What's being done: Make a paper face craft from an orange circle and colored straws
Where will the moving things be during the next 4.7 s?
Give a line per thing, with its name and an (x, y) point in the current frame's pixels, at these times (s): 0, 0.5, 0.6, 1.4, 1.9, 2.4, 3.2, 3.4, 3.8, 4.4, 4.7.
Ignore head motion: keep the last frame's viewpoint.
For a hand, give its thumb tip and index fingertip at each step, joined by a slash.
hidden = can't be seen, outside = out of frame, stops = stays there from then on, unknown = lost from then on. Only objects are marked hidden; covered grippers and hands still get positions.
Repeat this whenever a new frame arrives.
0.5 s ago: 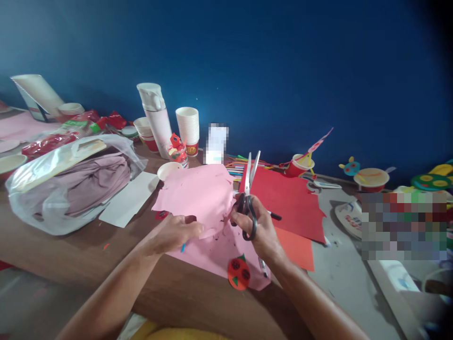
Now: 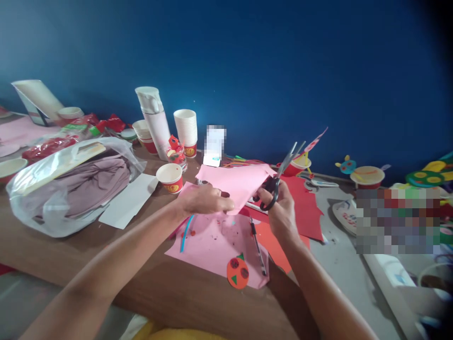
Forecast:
black-handled scissors: (277, 178) (283, 175) (279, 178) (267, 179) (247, 190) (237, 195) (223, 210) stops
pink paper sheet with cut edges: (232, 184) (253, 186) (251, 186) (248, 190) stops
left hand: (217, 207)/(221, 207) (215, 201)/(213, 209) (214, 206)/(212, 214) (211, 213)/(211, 216) (211, 211)/(207, 215) (211, 216)/(211, 220) (201, 190)/(201, 189) (202, 192)/(203, 191) (207, 196)/(208, 196) stops
right hand: (259, 189)/(264, 184) (272, 187)/(278, 180) (275, 190)/(280, 181) (261, 193)/(265, 181) (242, 202)/(242, 193) (232, 210)/(233, 199) (222, 226)/(219, 216) stops

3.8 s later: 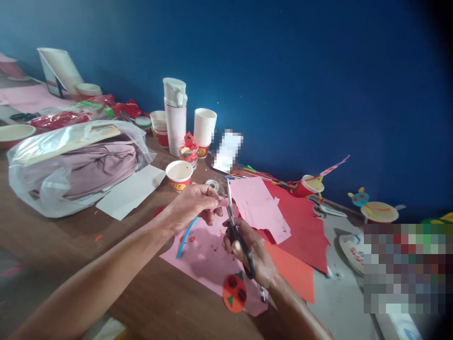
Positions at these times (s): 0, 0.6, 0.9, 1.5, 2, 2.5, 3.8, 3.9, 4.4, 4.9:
black-handled scissors: (233, 223) (233, 222) (233, 222) (233, 222) (233, 222) (233, 222) (258, 209) (253, 212) (254, 212) (249, 213)
small pink paper cutout: (223, 202) (224, 202) (224, 201) (224, 201) (224, 202) (223, 202) (234, 231) (233, 233) (227, 215) (237, 230)
left hand: (221, 204)/(221, 204) (222, 204)/(220, 205) (224, 204)/(221, 204) (223, 202)/(222, 203) (223, 203)/(223, 203) (220, 203)/(221, 204) (228, 228)/(231, 230) (228, 231)/(232, 234) (229, 210)/(230, 218) (236, 232)/(241, 232)
right hand: (230, 244)/(226, 228) (230, 242)/(226, 227) (231, 242)/(226, 228) (231, 242)/(226, 228) (230, 242)/(226, 229) (230, 242)/(227, 229) (240, 232)/(248, 211) (236, 236)/(245, 214) (239, 233)/(245, 215) (240, 233)/(239, 224)

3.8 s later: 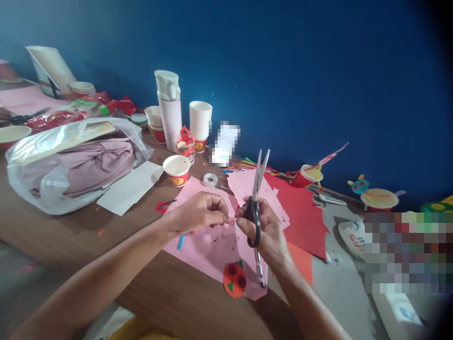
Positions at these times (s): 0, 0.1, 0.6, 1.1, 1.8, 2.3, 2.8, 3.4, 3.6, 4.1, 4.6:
black-handled scissors: (254, 198) (249, 201) (250, 202) (245, 203) (231, 210) (226, 213) stops
small pink paper cutout: (231, 220) (230, 222) (223, 205) (234, 220) (214, 182) (214, 185) stops
left hand: (225, 218)/(227, 220) (225, 221)/(229, 224) (225, 201)/(227, 209) (233, 221)/(237, 221) (215, 183)/(212, 188) (214, 186)/(213, 189) (215, 189)/(216, 192) stops
right hand: (236, 221)/(244, 201) (233, 225)/(241, 204) (236, 222)/(242, 205) (237, 222)/(236, 214) (226, 227)/(225, 215) (223, 234)/(221, 221) stops

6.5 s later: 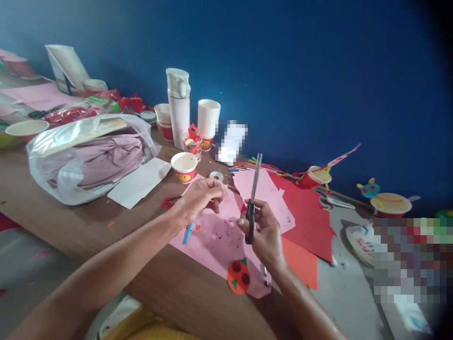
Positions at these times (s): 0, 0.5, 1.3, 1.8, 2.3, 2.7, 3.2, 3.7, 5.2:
black-handled scissors: (252, 201) (245, 202) (259, 199) (258, 201) (256, 202) (254, 203) (254, 202) (236, 212) (237, 212)
small pink paper cutout: (224, 191) (236, 212) (242, 207) (241, 205) (241, 206) (241, 208) (235, 193) (227, 188) (228, 193)
left hand: (227, 193)/(224, 196) (240, 211)/(239, 215) (247, 207)/(243, 214) (247, 208)/(242, 214) (245, 211)/(249, 212) (243, 214)/(251, 210) (234, 196)/(234, 203) (227, 190)/(229, 195) (229, 196)/(229, 200)
right hand: (238, 219)/(246, 203) (240, 220)/(245, 202) (241, 213)/(252, 201) (242, 212)/(251, 202) (244, 215)/(243, 206) (242, 216)/(241, 210) (249, 221)/(244, 209) (232, 232)/(230, 217) (231, 229)/(232, 217)

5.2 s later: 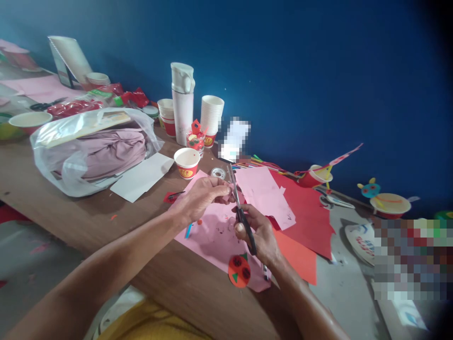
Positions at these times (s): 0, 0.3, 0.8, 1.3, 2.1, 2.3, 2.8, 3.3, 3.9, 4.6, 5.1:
black-handled scissors: (239, 207) (239, 207) (240, 209) (242, 210) (244, 213) (244, 214) (245, 216) (254, 204) (263, 196) (250, 204) (246, 205)
small pink paper cutout: (231, 188) (231, 188) (230, 189) (229, 189) (226, 191) (226, 192) (226, 193) (225, 190) (221, 179) (224, 183) (227, 184)
left hand: (232, 191)/(232, 195) (231, 191)/(231, 195) (230, 192)/(228, 195) (229, 193)/(230, 195) (225, 195)/(227, 199) (226, 195)/(227, 200) (226, 196)/(225, 201) (226, 194)/(227, 197) (224, 180)/(222, 180) (228, 183)/(226, 185) (232, 187)/(228, 189)
right hand: (234, 223)/(234, 212) (234, 225)/(234, 214) (239, 227)/(235, 215) (240, 226)/(237, 216) (243, 233)/(240, 222) (243, 233)/(240, 223) (243, 234)/(242, 223) (252, 216)/(250, 211) (262, 207)/(256, 201) (247, 218)/(243, 207) (242, 219)/(241, 209)

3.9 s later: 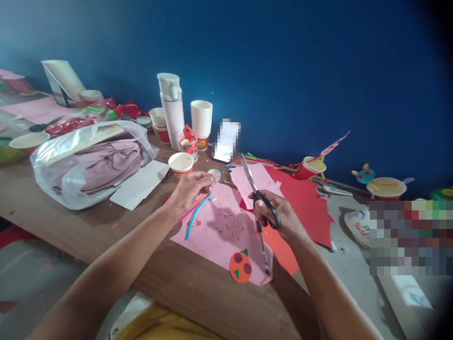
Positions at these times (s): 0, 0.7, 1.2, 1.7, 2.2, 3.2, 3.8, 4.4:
black-handled scissors: (256, 192) (244, 200) (240, 202) (237, 204) (258, 190) (263, 188) (281, 181) (292, 178)
pink paper sheet with cut edges: (256, 182) (256, 182) (256, 182) (256, 182) (256, 182) (256, 182) (261, 185) (266, 187)
small pink paper cutout: (214, 179) (217, 182) (220, 183) (218, 183) (224, 208) (226, 211) hidden hidden
left hand: (217, 180)/(215, 180) (220, 182)/(219, 185) (224, 185)/(221, 188) (221, 185)/(219, 187) (224, 206)/(225, 207) (221, 211)/(223, 219) (239, 209)/(237, 218) (253, 194)/(248, 198)
right hand: (254, 202)/(250, 197) (241, 214)/(238, 204) (237, 215)/(236, 206) (235, 218)/(233, 209) (257, 202)/(252, 195) (259, 200)/(255, 193) (279, 189)/(273, 184) (289, 187)/(280, 182)

